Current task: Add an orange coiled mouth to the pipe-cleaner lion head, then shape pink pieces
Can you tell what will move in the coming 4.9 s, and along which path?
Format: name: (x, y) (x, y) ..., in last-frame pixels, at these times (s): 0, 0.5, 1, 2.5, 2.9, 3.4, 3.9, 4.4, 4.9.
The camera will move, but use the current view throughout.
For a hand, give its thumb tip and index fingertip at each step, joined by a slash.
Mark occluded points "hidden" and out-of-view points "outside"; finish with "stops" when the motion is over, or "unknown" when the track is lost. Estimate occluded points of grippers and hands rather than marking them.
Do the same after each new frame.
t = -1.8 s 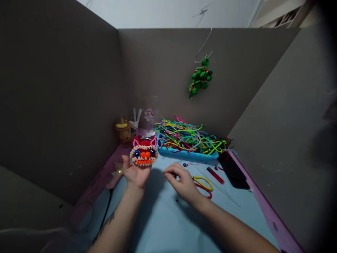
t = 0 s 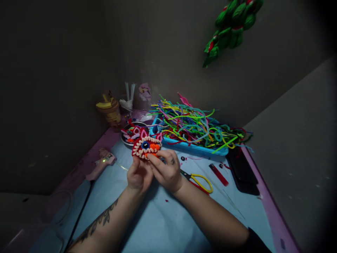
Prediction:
left hand: (135, 152)/(141, 142) (147, 162)/(143, 149) (143, 160)/(144, 146) (140, 161)/(146, 145) (134, 152)/(144, 141) (147, 158)/(141, 139) (147, 159)/(139, 139) (142, 152)/(140, 144) (141, 155)/(140, 145)
right hand: (152, 162)/(145, 156) (153, 160)/(151, 157) (152, 160)/(149, 157) (154, 158)/(158, 154) (155, 157)/(163, 151) (155, 157)/(154, 155) stops

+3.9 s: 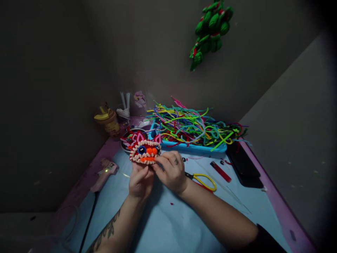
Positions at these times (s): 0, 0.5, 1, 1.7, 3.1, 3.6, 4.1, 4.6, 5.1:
pipe-cleaner lion head: (145, 151) (145, 153) (146, 153) (146, 150) (150, 151) (158, 162) (169, 169) (174, 168) (179, 154)
left hand: (147, 164)/(138, 146) (142, 158)/(139, 150) (141, 161)/(140, 152) (138, 158)/(139, 146) (148, 156)/(143, 146) (139, 159)/(152, 149) (154, 158)/(168, 155) (154, 156)/(171, 153) (145, 153)/(157, 158)
right hand: (155, 163)/(154, 159) (154, 164)/(154, 160) (154, 165)/(154, 161) (162, 158)/(163, 150) (161, 153)/(173, 133) (178, 164)/(176, 159) (189, 169)/(186, 161) (196, 168)/(188, 164) (195, 151)/(193, 150)

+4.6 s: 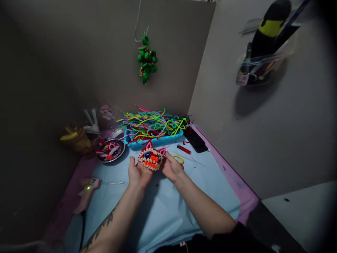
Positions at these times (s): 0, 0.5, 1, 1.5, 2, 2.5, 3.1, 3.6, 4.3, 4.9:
pipe-cleaner lion head: (151, 159) (151, 147) (110, 133) (110, 138) (109, 139) (107, 139) (113, 130) (115, 130) hidden hidden
left hand: (133, 156)/(147, 150) (124, 155)/(135, 155) (122, 163)/(124, 161) (125, 165)/(125, 164) (125, 166)/(125, 165) (129, 166)/(130, 165) (118, 163)/(118, 161) (97, 158)/(95, 153) (98, 155)/(99, 155) (98, 156)/(99, 154)
right hand: (164, 151)/(159, 152) (161, 140)/(159, 140) (109, 122)/(111, 123) (112, 129)/(115, 130) (111, 128)/(113, 128) (111, 131)/(111, 131) (118, 123)/(116, 124) (120, 122)/(116, 123) unknown

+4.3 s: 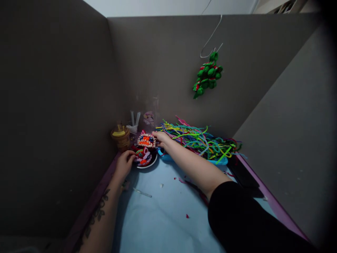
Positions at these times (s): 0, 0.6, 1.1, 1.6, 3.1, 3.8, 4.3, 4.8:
red and yellow scissors: (201, 192) (201, 192) (201, 192) (201, 192) (204, 191) (219, 175) (204, 190) (209, 193)
short curved pink pipe-cleaner scrap: (182, 181) (182, 181) (182, 181) (182, 181) (182, 181) (182, 181) (160, 167) (159, 167)
left hand: (135, 156)/(136, 156) (136, 156)/(136, 155) (133, 156)/(134, 153) (135, 159)/(136, 154) (183, 206)/(181, 203) (200, 232)/(208, 211) (184, 187)/(184, 176) (176, 173)/(174, 168)

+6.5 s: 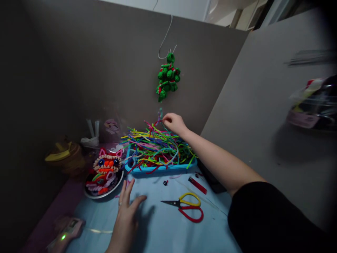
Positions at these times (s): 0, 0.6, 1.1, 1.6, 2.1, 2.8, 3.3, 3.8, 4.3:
left hand: (130, 213)/(146, 198) (135, 206)/(145, 193) (136, 206)/(146, 194) (138, 204)/(147, 193) (146, 208)/(149, 196) (146, 210)/(150, 199) (134, 213)/(149, 195) (136, 209)/(148, 193) (141, 207)/(149, 191)
right hand: (164, 121)/(164, 122) (166, 137)/(167, 138) (159, 158)/(154, 153) (164, 158)/(160, 153) (160, 145)/(154, 140) (169, 135)/(164, 130) (165, 134)/(162, 133) (155, 148)/(153, 146) (159, 133)/(160, 137)

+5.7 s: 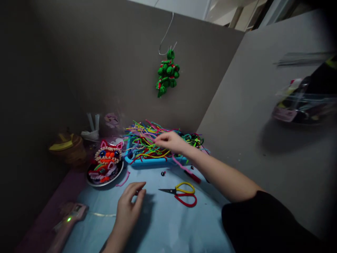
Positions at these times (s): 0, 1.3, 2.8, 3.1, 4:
long pink pipe cleaner: (146, 136) (159, 131) (165, 132) (162, 140) (161, 157)
left hand: (142, 189)/(144, 183) (132, 180)/(129, 172) (138, 183)/(135, 178) (149, 180)/(149, 175) (165, 163)/(163, 158)
right hand: (155, 145)/(153, 146) (170, 131)/(168, 129) (175, 135)/(175, 137) (175, 143)/(172, 145) (176, 155)/(173, 158)

